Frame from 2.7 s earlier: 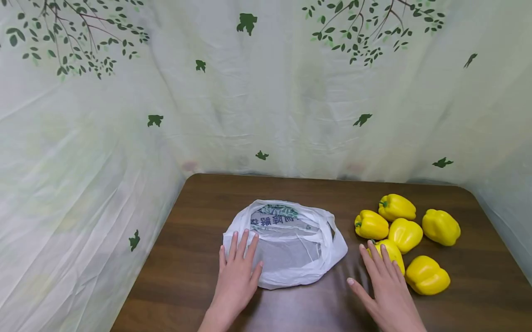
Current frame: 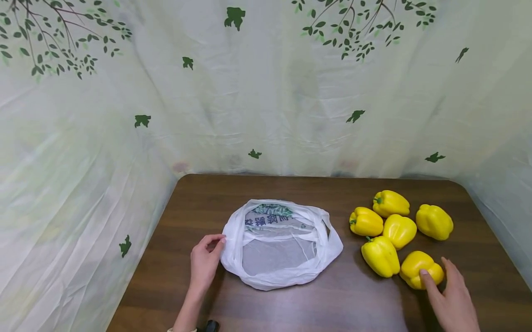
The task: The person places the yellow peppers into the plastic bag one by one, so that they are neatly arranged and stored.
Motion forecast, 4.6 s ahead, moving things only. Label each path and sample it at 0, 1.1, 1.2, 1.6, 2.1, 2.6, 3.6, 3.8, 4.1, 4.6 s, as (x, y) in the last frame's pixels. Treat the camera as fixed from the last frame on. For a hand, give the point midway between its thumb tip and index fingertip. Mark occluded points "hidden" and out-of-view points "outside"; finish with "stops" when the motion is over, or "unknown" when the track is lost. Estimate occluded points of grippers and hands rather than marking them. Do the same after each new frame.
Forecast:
yellow bell pepper: (421, 270) (419, 272) (419, 272) (423, 274) (430, 269) (422, 261) (389, 246) (381, 244) (371, 240) (356, 236)
right hand: (427, 262) (420, 266) (420, 266) (423, 266) (431, 261) (423, 252) (385, 237) (377, 236) (367, 232) (350, 230)

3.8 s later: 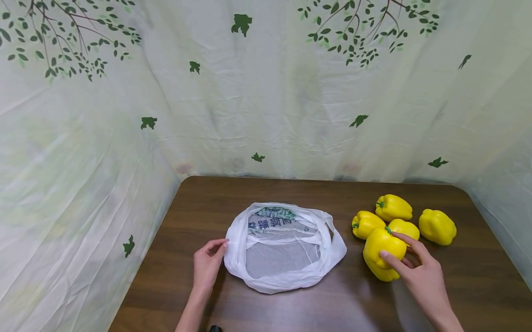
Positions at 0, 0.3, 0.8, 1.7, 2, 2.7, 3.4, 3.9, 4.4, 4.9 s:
yellow bell pepper: (385, 247) (375, 243) (360, 238) (339, 235) (331, 233) (316, 229) (304, 226) (295, 224) (290, 221) (285, 219)
right hand: (380, 239) (370, 236) (353, 233) (331, 230) (323, 228) (308, 225) (295, 223) (287, 221) (282, 220) (278, 221)

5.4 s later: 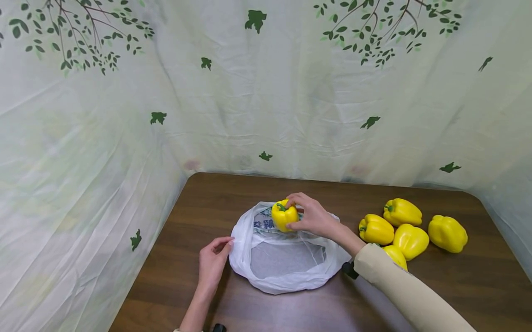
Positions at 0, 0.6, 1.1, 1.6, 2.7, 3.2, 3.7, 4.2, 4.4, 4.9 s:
yellow bell pepper: (285, 216) (278, 217) (270, 218) (265, 221) stops
right hand: (279, 218) (274, 220) (265, 220) (259, 219) (260, 213) (273, 212) (286, 208) (295, 212) (297, 215) (312, 220)

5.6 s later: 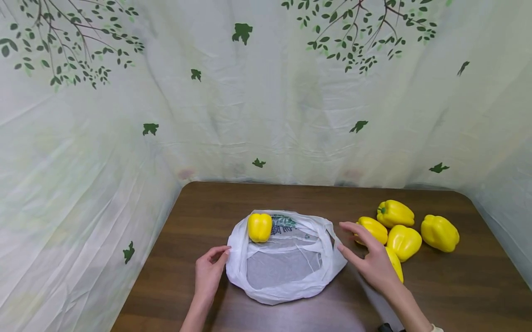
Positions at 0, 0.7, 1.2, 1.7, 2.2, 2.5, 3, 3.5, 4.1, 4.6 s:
yellow bell pepper: (393, 263) (393, 263) (393, 263) (383, 266) (378, 267) (376, 267) (375, 271) (370, 268) (358, 261) (346, 252)
right hand: (332, 236) (356, 246) (368, 248) (373, 252) (370, 255) (368, 255) (367, 259) (365, 258) (351, 252) (341, 248)

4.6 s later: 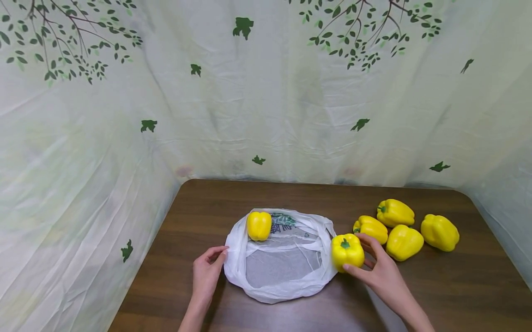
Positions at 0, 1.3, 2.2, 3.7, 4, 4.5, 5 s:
yellow bell pepper: (347, 253) (314, 238) (300, 231) (285, 227) stops
right hand: (341, 247) (308, 231) (292, 221) (278, 218) stops

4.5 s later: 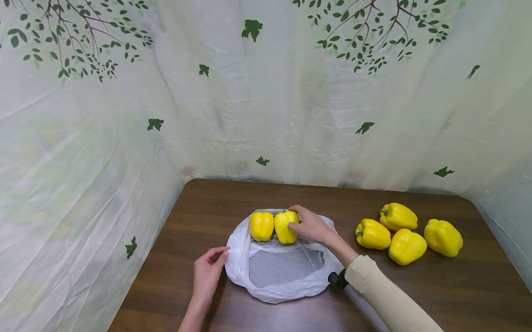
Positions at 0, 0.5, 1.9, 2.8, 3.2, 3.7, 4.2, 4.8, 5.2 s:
right hand: (281, 218) (281, 218) (302, 226) (330, 237) (346, 236) (359, 230) (358, 226) (356, 229) (355, 232)

